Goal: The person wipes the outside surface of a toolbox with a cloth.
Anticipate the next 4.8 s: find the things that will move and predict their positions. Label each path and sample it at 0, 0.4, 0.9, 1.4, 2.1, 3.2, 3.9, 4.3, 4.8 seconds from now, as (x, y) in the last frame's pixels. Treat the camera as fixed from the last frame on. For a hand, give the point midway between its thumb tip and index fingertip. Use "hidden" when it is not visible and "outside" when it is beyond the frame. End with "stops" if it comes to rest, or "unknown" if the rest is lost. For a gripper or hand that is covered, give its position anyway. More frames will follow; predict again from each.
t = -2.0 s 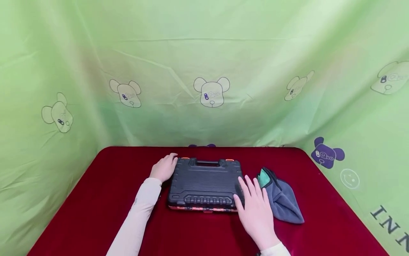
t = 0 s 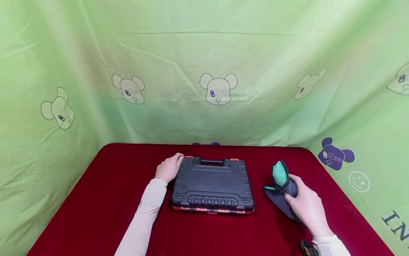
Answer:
gray and green cleaning cloth: (284, 191) (276, 166) (238, 172) (226, 179) (227, 177) (225, 183) (224, 178) (224, 168) (226, 163)
right hand: (293, 186) (291, 159) (253, 163) (227, 184) (228, 180) (228, 186) (228, 183) (228, 171) (228, 165)

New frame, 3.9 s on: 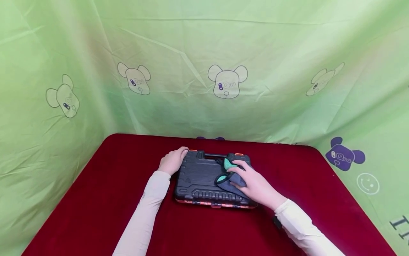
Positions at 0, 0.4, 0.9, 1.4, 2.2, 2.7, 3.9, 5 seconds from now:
gray and green cleaning cloth: (234, 178) (233, 168) (234, 161) (235, 162) (239, 166) (238, 172) (240, 188) (239, 189)
right hand: (233, 180) (233, 167) (233, 161) (235, 161) (239, 164) (237, 173) (237, 194) (239, 195)

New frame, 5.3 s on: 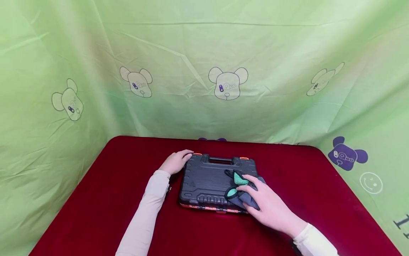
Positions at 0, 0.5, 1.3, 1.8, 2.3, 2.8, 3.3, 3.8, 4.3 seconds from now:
gray and green cleaning cloth: (244, 192) (251, 196) (239, 193) (215, 192) (203, 193) (201, 191) (203, 182) (204, 170) (203, 168)
right hand: (245, 199) (252, 204) (236, 201) (215, 201) (202, 202) (201, 200) (201, 189) (202, 175) (201, 174)

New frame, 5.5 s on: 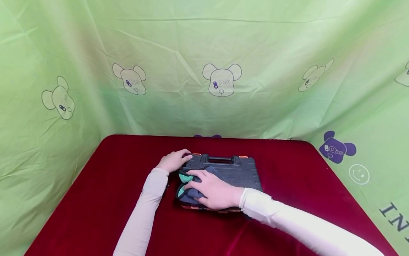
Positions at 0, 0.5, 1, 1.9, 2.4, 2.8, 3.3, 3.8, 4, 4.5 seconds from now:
gray and green cleaning cloth: (195, 188) (203, 194) (217, 196) (244, 201) (227, 200) (206, 200) (196, 199) (190, 197) (192, 197) (202, 198)
right hand: (194, 195) (202, 205) (218, 208) (248, 214) (228, 211) (207, 209) (191, 207) (186, 208) (187, 208) (199, 209)

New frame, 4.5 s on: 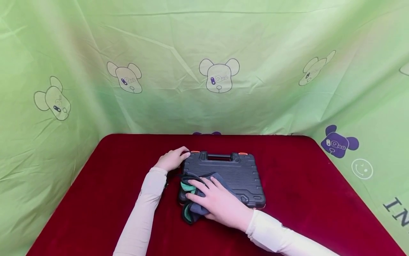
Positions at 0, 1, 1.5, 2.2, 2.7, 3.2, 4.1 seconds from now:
gray and green cleaning cloth: (201, 197) (235, 197) (244, 196) (252, 193) (249, 180) (246, 165) (247, 171)
right hand: (198, 208) (234, 205) (242, 200) (254, 191) (253, 174) (250, 156) (251, 166)

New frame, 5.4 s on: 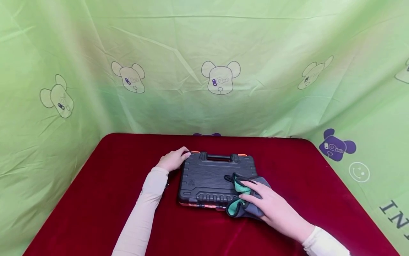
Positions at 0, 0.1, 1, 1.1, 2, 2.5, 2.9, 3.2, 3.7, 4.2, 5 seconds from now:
gray and green cleaning cloth: (247, 196) (247, 196) (242, 183) (243, 179) (238, 167) (232, 165) (225, 164) (218, 164) (208, 162) (214, 163) (237, 163)
right hand: (249, 205) (248, 204) (243, 181) (243, 176) (237, 166) (230, 164) (222, 163) (215, 163) (205, 162) (212, 163) (236, 161)

